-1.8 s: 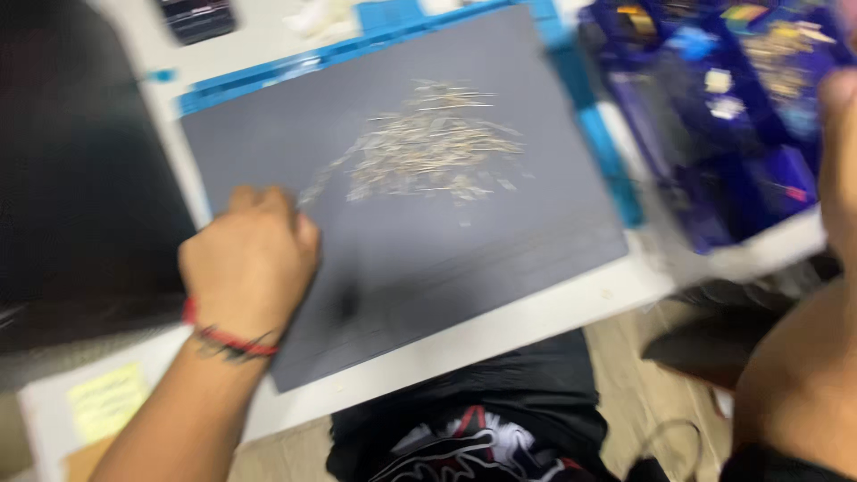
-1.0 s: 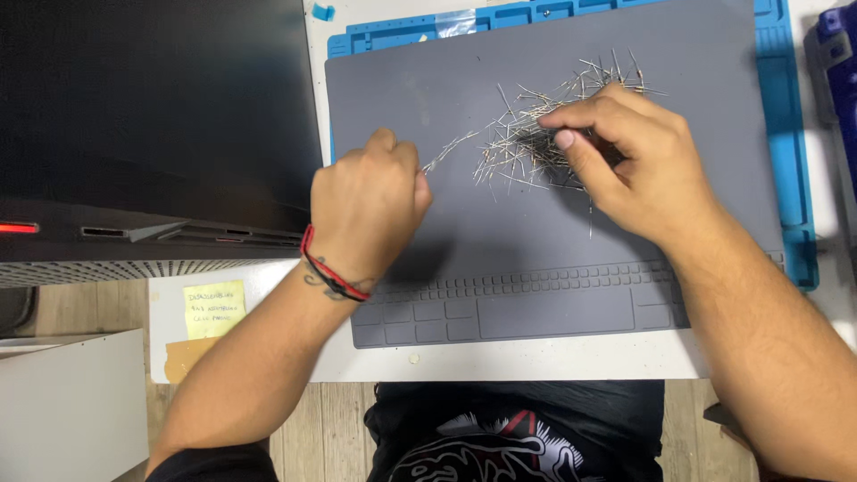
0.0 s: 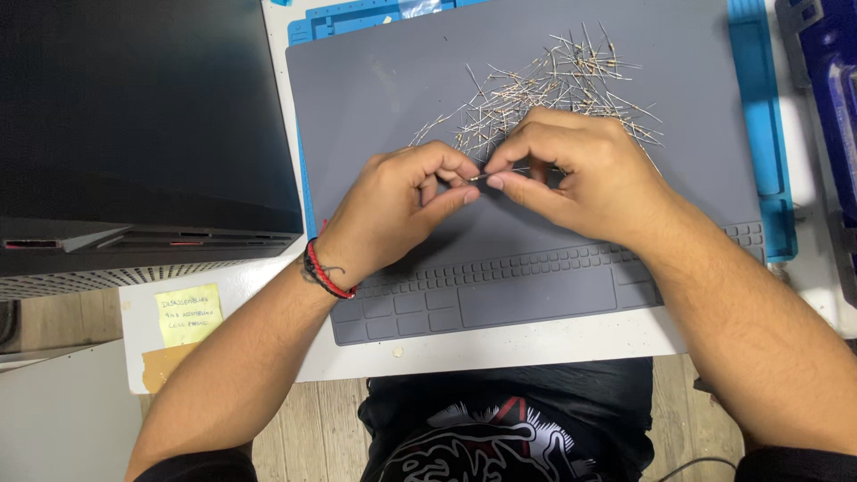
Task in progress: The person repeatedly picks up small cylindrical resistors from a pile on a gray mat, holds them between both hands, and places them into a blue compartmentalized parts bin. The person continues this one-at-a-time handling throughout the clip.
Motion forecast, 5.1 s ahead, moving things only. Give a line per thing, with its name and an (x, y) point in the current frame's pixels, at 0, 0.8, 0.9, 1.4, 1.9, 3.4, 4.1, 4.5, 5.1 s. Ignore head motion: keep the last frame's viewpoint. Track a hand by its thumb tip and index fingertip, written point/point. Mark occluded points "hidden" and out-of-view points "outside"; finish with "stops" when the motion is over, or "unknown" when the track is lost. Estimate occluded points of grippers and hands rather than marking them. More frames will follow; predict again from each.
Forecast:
small resistor with wire leads: (482, 177) (483, 212) stops
small resistor with wire leads: hidden (449, 143) (453, 145) (481, 170) (480, 163) (456, 211) (471, 157) (484, 163) (475, 168)
left hand: (476, 203)/(473, 190) (438, 150)/(440, 152) (447, 153)/(444, 157) (477, 180)/(470, 179) (471, 172)/(461, 173) (439, 193)/(459, 181) (462, 172)/(461, 162) (472, 175)/(480, 164) (467, 174)/(474, 175)
right hand: (491, 185)/(495, 183) (485, 219)/(500, 196) (485, 200)/(516, 178) (486, 175)/(496, 171) (492, 167)/(502, 161) (546, 141)/(555, 145) (512, 151)/(515, 134) (489, 185)/(503, 125) (475, 198)/(485, 142)

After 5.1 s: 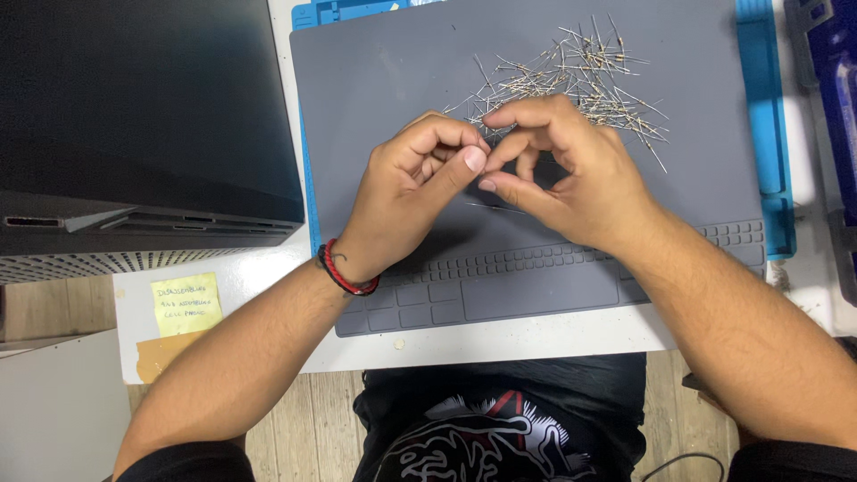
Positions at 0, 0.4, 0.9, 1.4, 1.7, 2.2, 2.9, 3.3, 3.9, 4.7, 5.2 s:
small resistor with wire leads: (495, 206) (495, 206) (490, 208) (495, 134) (480, 140) (492, 149) (492, 156) (486, 158) hidden hidden hidden
small resistor with wire leads: (485, 158) (476, 145) (481, 142) (485, 140) (478, 141) (490, 151) (490, 157) (484, 159) hidden hidden hidden
left hand: (478, 163)/(483, 164) (458, 142)/(466, 138) (436, 121)/(450, 101) (465, 149)/(475, 142) (466, 150)/(475, 145) (484, 169)/(493, 161) (489, 182)/(494, 180) (488, 176)/(492, 187) (476, 172)/(485, 166) (442, 134)/(454, 147) (365, 116)/(383, 78)
right hand: (482, 188)/(496, 131) (484, 197)/(500, 133) (498, 210)/(507, 205) (503, 145)/(506, 131) (490, 155)/(490, 147) (490, 165)/(491, 139) (498, 152)/(490, 151) (496, 158)/(490, 157) outside unknown

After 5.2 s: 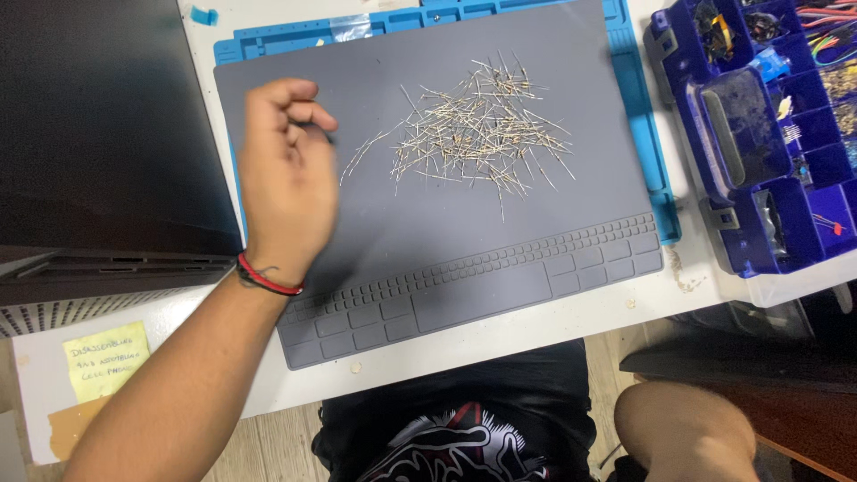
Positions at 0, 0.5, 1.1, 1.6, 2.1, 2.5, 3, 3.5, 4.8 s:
small resistor with wire leads: (352, 165) (361, 154) (401, 168) (415, 169) (420, 165) (424, 169) (419, 170) (422, 166) hidden
left hand: (303, 145)/(318, 109) (359, 174)/(340, 185) (394, 182)/(391, 186) (409, 179)/(410, 183) (413, 182)/(418, 184) (423, 192)/(421, 194) (419, 186)/(420, 191) (417, 180)/(408, 183) (378, 170)/(395, 173)

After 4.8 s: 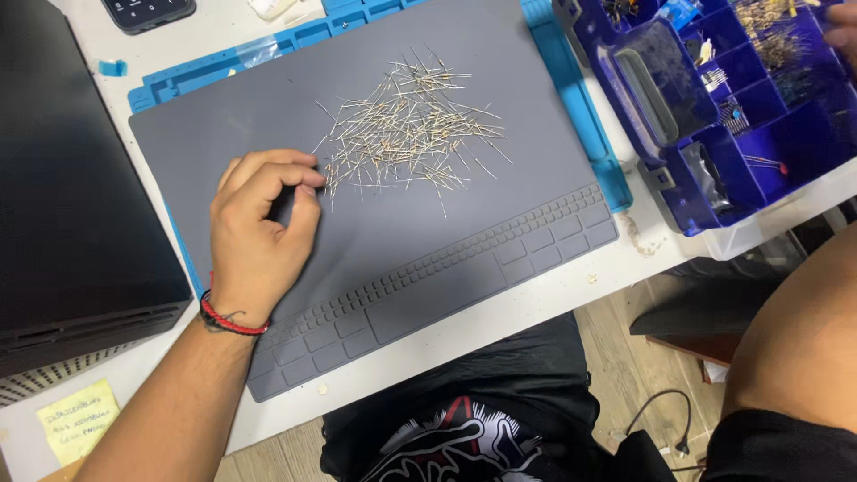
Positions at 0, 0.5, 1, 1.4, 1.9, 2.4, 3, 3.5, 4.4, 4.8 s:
left hand: (303, 191)/(320, 191) (270, 189)/(294, 169) (282, 183)/(283, 159) (316, 192)/(252, 246) (383, 290)/(338, 258) (423, 174)/(431, 170) (395, 176)/(381, 149) (325, 114)/(341, 150) (389, 144)/(382, 270) (353, 136)/(413, 233)

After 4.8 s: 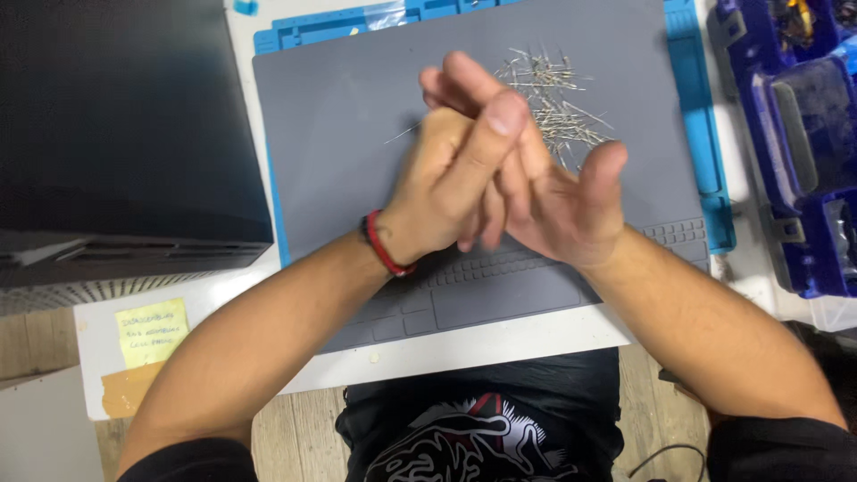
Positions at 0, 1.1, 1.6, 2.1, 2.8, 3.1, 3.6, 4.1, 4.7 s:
left hand: (510, 112)/(523, 225) (471, 207)/(565, 227) (533, 92)/(573, 89) (554, 89)/(573, 113) (544, 126)/(455, 151) (565, 153)/(550, 99) (590, 226)/(528, 192) (527, 164)/(472, 132) (372, 131)/(392, 134)
right hand: (630, 160)/(461, 73) (524, 259)/(513, 300) (563, 163)/(523, 158) (464, 224)/(452, 126) (442, 270)/(470, 114) (557, 143)/(608, 65) (674, 180)/(568, 140) (580, 117)/(599, 122) (569, 113)/(602, 106)

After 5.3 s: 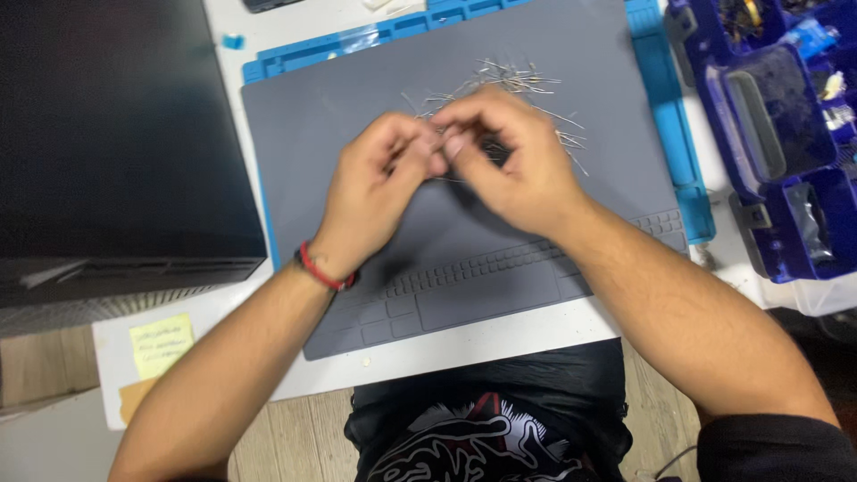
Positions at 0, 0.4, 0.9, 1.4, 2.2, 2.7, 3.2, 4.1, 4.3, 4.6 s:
small resistor with wire leads: (439, 138) (408, 169) (397, 168) (396, 177) (393, 173) (399, 178) (404, 166) (411, 231) (407, 236) (417, 242)
left hand: (427, 147)/(437, 155) (430, 185)/(418, 179) (409, 173)/(405, 175) (411, 182)/(410, 181) (411, 180)/(407, 181) (415, 188)/(413, 186) (410, 174)/(405, 169) (425, 233)/(402, 241) (413, 241)/(394, 244) (417, 259)/(395, 250)
right hand: (454, 143)/(435, 130) (427, 166)/(427, 165) (429, 163)/(425, 159) (426, 167)/(426, 165) (432, 160)/(436, 155) (431, 162)/(435, 165) (448, 152)/(456, 163) (453, 145)/(444, 139) (445, 161)/(441, 155) (440, 186)/(445, 180)

